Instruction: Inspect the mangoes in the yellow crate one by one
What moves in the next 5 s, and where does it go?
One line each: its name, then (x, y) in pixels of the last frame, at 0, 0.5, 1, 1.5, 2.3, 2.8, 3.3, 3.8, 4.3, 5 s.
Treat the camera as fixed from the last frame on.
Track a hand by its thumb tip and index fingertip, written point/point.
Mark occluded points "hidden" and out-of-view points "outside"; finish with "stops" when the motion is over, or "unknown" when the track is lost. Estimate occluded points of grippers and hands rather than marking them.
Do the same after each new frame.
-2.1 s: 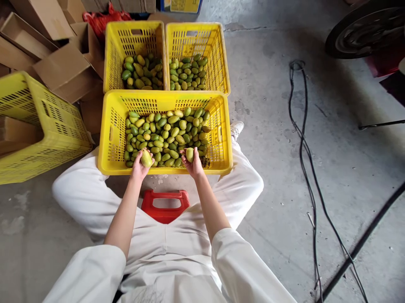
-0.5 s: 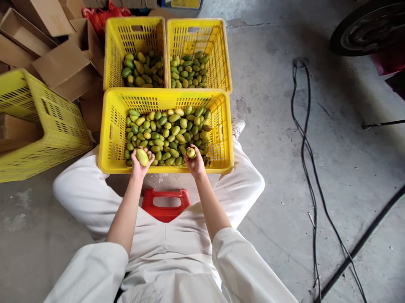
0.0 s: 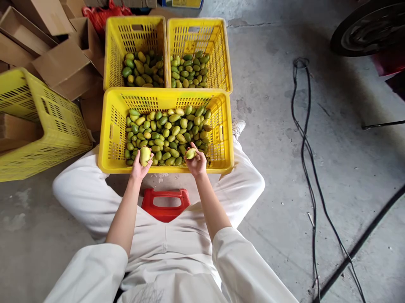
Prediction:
left hand: (141, 146)/(145, 147) (147, 149)/(147, 151) (142, 144)/(150, 148) (150, 148)/(150, 149) (144, 144)/(148, 150) (138, 144)/(145, 149) (146, 147)/(144, 147) (145, 146)/(153, 144) (141, 146)/(143, 149) (138, 142)/(143, 148)
right hand: (194, 149)/(192, 145) (186, 147)/(187, 146) (191, 144)/(189, 147) (197, 141)/(189, 147) (202, 141)/(194, 145) (195, 146)/(195, 148) (194, 145)/(195, 147) (195, 144)/(193, 148) (197, 142)/(190, 145) (193, 148)/(195, 149)

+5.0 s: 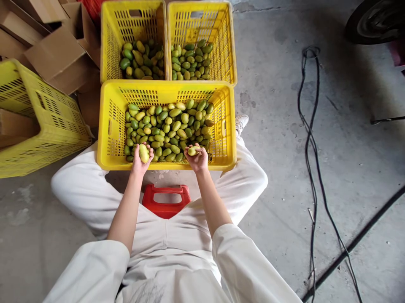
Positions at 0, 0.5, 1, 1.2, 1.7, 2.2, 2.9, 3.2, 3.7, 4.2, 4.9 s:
left hand: (137, 138)/(143, 144) (141, 143)/(147, 142) (147, 145)/(144, 146) (140, 142)/(145, 146) (145, 144)/(145, 145) (131, 145)/(142, 143) (134, 140)/(144, 143) (139, 140)/(146, 142) (136, 141)/(143, 144) (140, 142)/(146, 140) (130, 141)/(140, 141)

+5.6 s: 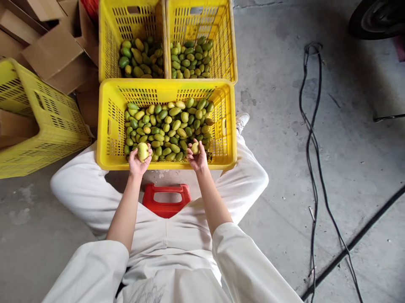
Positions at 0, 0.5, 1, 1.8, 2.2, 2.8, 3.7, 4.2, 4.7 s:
plump yellow-green mango: (143, 151) (145, 151) (145, 151) (145, 155) (141, 150) (152, 149) (165, 153) (159, 151) (137, 94)
small yellow-green mango: (195, 147) (196, 148) (196, 150) (191, 147) (202, 150) (191, 151) (198, 47) hidden hidden
left hand: (138, 145)/(142, 145) (141, 145)/(145, 139) (135, 140)/(143, 146) (141, 143)/(144, 146) (137, 142)/(141, 141) (158, 147)/(151, 146) (166, 154)/(166, 149) (164, 148)/(160, 147) (130, 77)/(134, 78)
right hand: (198, 138)/(196, 141) (197, 138)/(194, 140) (198, 137)/(195, 144) (193, 140)/(193, 141) (203, 137)/(200, 147) (194, 138)/(193, 147) (206, 69)/(199, 64) (185, 156)/(183, 156) (185, 157)/(184, 162)

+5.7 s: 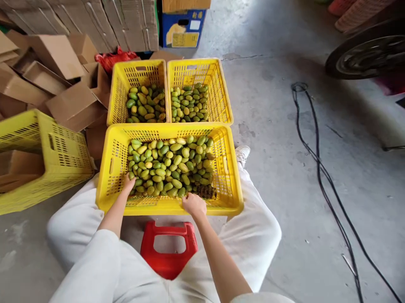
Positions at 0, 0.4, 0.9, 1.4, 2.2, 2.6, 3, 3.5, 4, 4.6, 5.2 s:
long green mango: hidden hidden hidden (172, 188) (191, 188) (190, 184) (188, 188) (190, 186) (193, 186) stops
left hand: (137, 173)/(133, 170) (136, 178)/(131, 173) (142, 180)/(134, 174) unknown
right hand: (185, 197)/(186, 200) (176, 196)/(173, 198) (171, 195)/(169, 201) (169, 192)/(169, 185) (194, 181)/(192, 183) (194, 180)/(193, 182) (190, 182)/(190, 181) (189, 182)/(191, 181) (199, 177)/(192, 181) (201, 179)/(198, 183) (201, 178)/(194, 181)

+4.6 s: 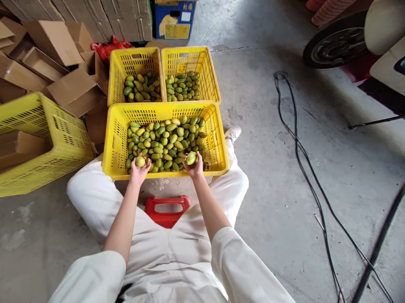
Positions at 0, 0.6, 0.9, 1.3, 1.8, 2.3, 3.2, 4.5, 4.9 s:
long green mango: (191, 158) (189, 156) (188, 154) (186, 154) (188, 155) (187, 157) (184, 159) (182, 156) (188, 161)
right hand: (195, 148)/(192, 153) (194, 147)/(189, 151) (190, 148)/(189, 152) (188, 150)/(188, 151) (192, 147)/(190, 151) (189, 153)/(189, 152) (186, 151)/(188, 153) (185, 150)/(184, 152) (189, 147)/(187, 153)

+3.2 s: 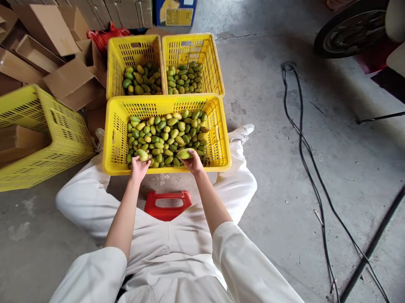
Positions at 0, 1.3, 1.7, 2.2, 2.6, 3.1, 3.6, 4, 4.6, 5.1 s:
long green mango: (185, 154) (183, 151) (189, 156) (185, 153) (185, 149) (187, 153) (193, 152) (191, 152) stops
right hand: (188, 146)/(189, 148) (186, 144)/(185, 147) (191, 142)/(188, 148) (186, 148)/(187, 146) (188, 143)/(189, 148) (189, 145)/(187, 147) (198, 145)/(193, 145) (195, 143)/(190, 146) (192, 142)/(190, 145) (191, 148)/(191, 146)

